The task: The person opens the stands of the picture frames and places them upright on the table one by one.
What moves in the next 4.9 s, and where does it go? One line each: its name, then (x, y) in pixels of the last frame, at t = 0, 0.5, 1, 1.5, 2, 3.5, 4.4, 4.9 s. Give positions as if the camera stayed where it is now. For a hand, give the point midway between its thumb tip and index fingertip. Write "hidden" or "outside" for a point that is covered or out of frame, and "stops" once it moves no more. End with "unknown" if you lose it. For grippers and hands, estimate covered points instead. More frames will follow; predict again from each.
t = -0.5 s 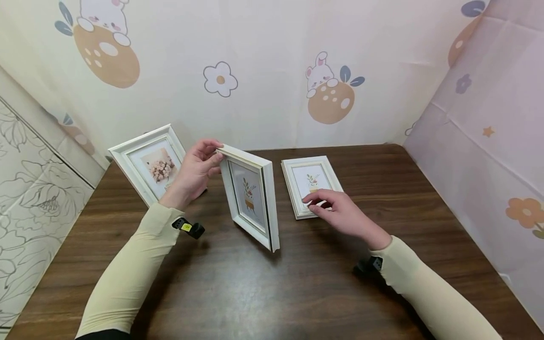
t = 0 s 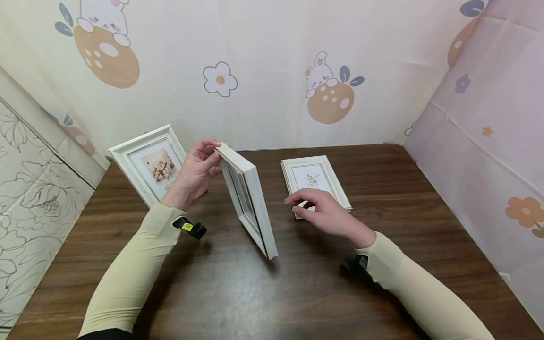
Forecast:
white picture frame with potted plant print: (246, 200) (237, 207) (236, 209) (238, 211) (238, 209) (237, 211) (239, 216) (241, 218)
left hand: (225, 149) (221, 148) (223, 148) (225, 149) (222, 149) (223, 151) (228, 155) (231, 159)
right hand: (298, 207) (285, 212) (270, 213) (261, 215) (259, 215) (267, 213) (272, 214) (274, 216)

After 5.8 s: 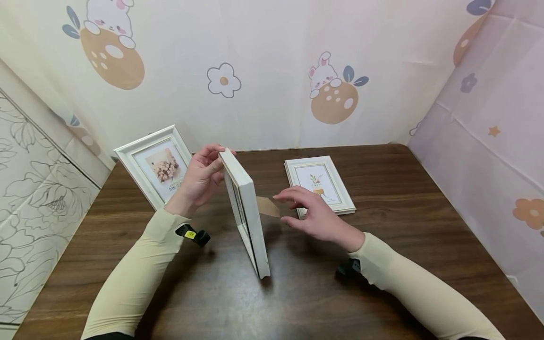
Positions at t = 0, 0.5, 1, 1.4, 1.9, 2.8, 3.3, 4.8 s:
white picture frame with potted plant print: (246, 212) (248, 200) (247, 192) (246, 185) (244, 174) (243, 168) stops
left hand: (230, 155) (223, 152) (219, 149) (217, 146) (217, 144) (220, 139) (225, 140) (212, 151)
right hand: (286, 210) (303, 203) (320, 195) (331, 188) (340, 183) (331, 203) (331, 206) (341, 183)

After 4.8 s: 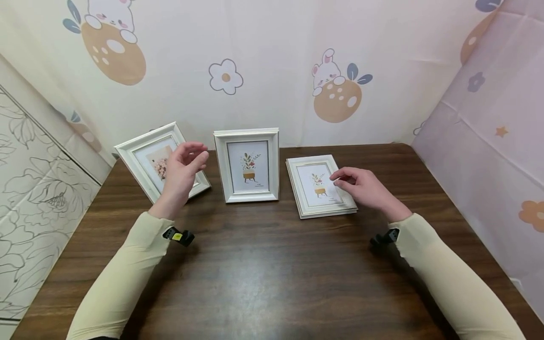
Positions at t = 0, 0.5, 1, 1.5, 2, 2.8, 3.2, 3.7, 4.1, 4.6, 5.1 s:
left hand: (214, 149) (224, 175) (240, 198) (248, 209) (253, 219) (253, 220) (249, 218) (244, 213) (238, 210) stops
right hand: (344, 182) (345, 169) (343, 161) (342, 157) (339, 158) (338, 160) (339, 160) (342, 160) (342, 157) (344, 153) (348, 147)

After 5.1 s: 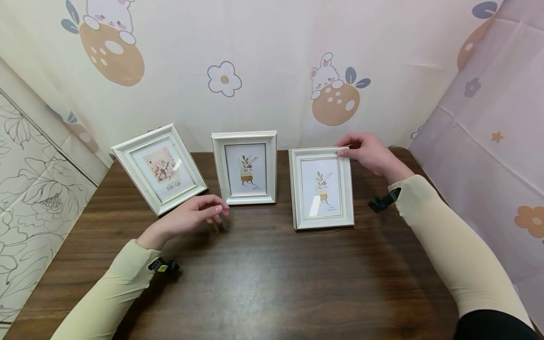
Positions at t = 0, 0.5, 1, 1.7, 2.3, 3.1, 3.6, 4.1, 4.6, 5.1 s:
white picture frame with potted plant print: (322, 188) (323, 192) (323, 203) (335, 222) (329, 227) (321, 224) (323, 223) (324, 225) (325, 225) (328, 223)
left hand: (233, 210) (231, 208) (230, 202) (249, 209) (288, 238) (306, 259) (307, 262) (306, 263) (302, 262) (296, 251)
right hand: (346, 150) (354, 153) (356, 157) (359, 158) (348, 158) (340, 157) (343, 157) (345, 158) (346, 158) (350, 158)

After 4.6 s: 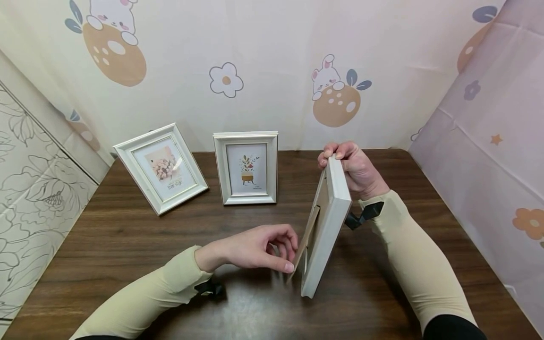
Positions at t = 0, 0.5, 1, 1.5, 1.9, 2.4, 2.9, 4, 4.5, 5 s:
white picture frame with potted plant print: (326, 226) (328, 223) (327, 224) (329, 226) (332, 223) (334, 216) (341, 205) (349, 170) stops
left hand: (302, 262) (296, 251) (287, 237) (288, 244) (287, 246) (283, 241) (277, 238) (261, 224) (244, 212) (235, 211)
right hand: (347, 160) (350, 160) (352, 163) (351, 164) (356, 162) (364, 162) (376, 160) (391, 139) stops

